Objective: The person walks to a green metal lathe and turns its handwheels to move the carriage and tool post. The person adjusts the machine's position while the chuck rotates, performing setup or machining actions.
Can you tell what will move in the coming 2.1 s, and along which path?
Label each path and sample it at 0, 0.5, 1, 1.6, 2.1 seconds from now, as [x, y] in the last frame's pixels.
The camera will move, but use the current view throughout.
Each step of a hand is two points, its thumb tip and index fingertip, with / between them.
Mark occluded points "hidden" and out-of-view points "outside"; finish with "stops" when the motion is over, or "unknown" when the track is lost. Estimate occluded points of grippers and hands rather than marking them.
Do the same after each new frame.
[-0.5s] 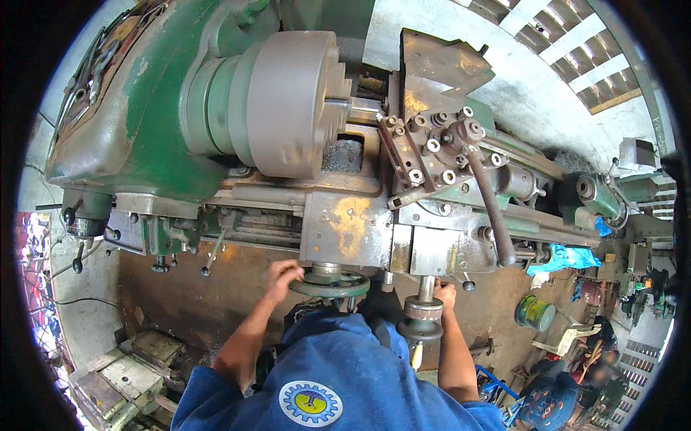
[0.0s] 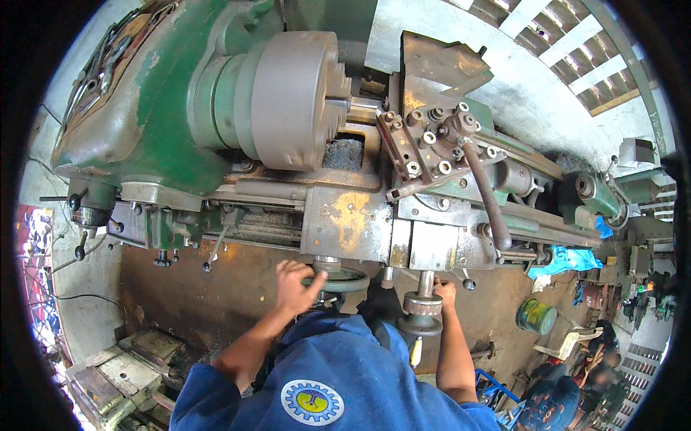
green metal carriage handwheel: [333, 280] [330, 276] [333, 276] [332, 272] [326, 262]
left hand: [325, 275]/[313, 278] [296, 257]/[297, 267] [314, 263]/[308, 264] [308, 261]/[305, 262] [305, 250]/[300, 247]
right hand: [433, 275]/[437, 285] [422, 292]/[422, 289] [426, 283]/[427, 274] [433, 280]/[424, 277] [428, 301]/[423, 291]

